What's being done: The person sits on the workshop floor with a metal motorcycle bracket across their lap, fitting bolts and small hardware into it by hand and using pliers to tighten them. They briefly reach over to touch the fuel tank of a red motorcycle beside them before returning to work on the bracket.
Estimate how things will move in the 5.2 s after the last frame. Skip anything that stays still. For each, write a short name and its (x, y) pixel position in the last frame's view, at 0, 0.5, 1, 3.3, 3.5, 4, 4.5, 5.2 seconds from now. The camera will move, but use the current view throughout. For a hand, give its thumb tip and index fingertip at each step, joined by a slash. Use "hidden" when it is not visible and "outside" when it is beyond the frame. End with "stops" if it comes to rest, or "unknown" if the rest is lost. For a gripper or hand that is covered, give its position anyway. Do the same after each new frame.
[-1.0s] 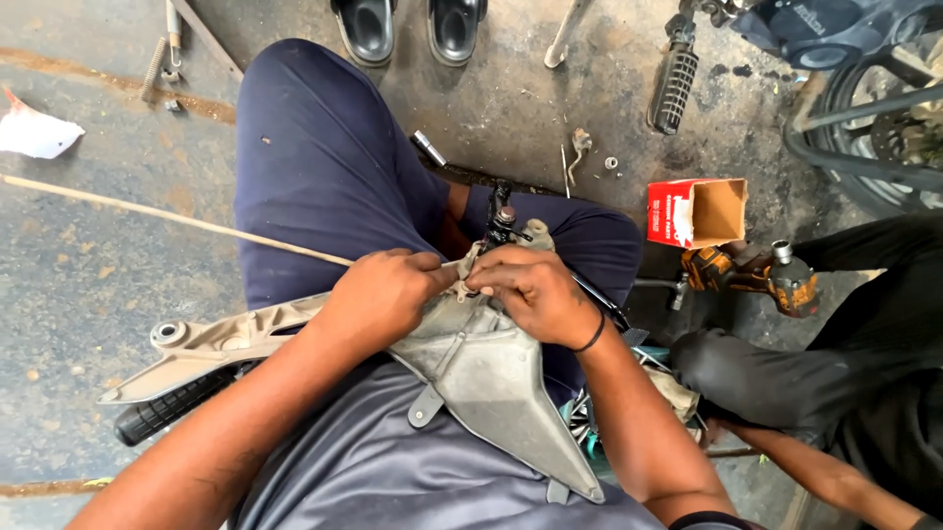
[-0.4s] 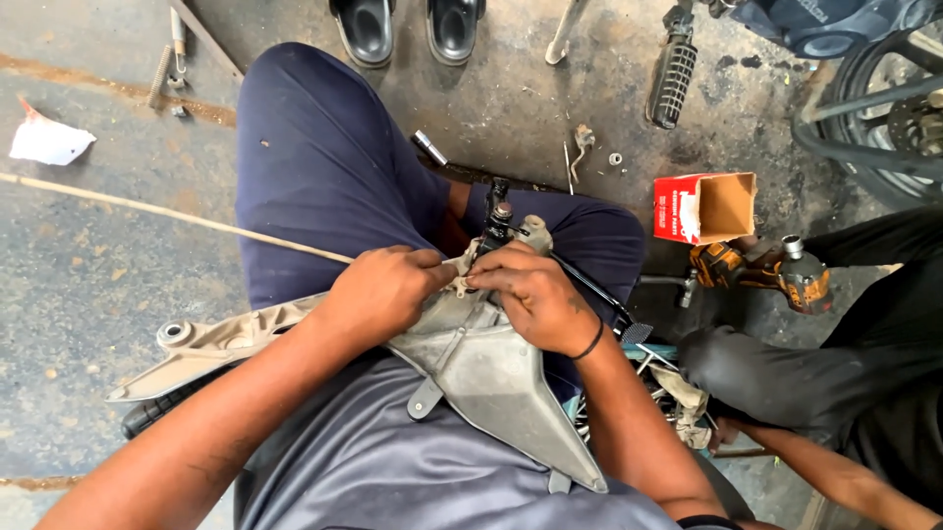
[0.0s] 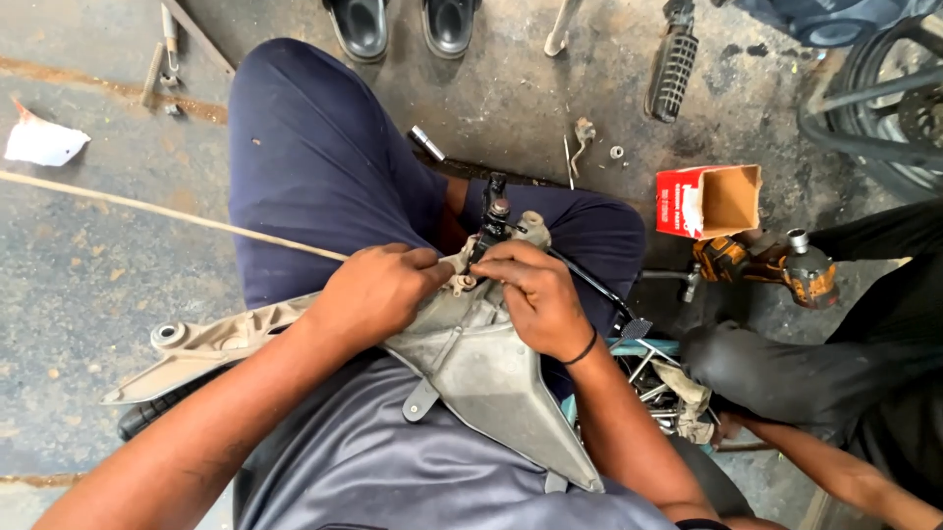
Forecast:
right hand: (509, 284)/(476, 266) (474, 287)/(467, 273) (481, 283)/(474, 269) unknown

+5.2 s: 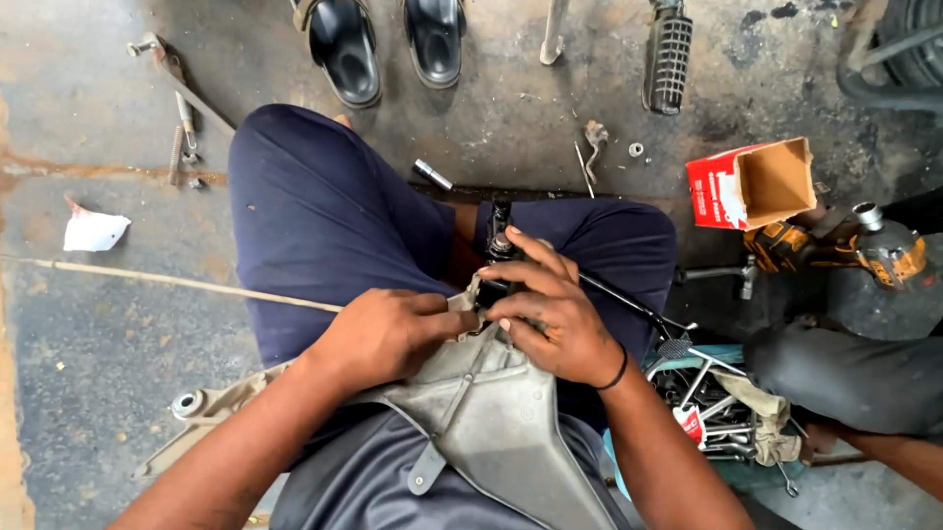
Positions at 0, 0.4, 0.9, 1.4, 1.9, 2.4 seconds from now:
right hand: (503, 323)/(498, 317) (482, 334)/(486, 324) (488, 325)/(486, 319) (478, 341)/(480, 332) (477, 323)/(480, 318) (504, 300)/(494, 299)

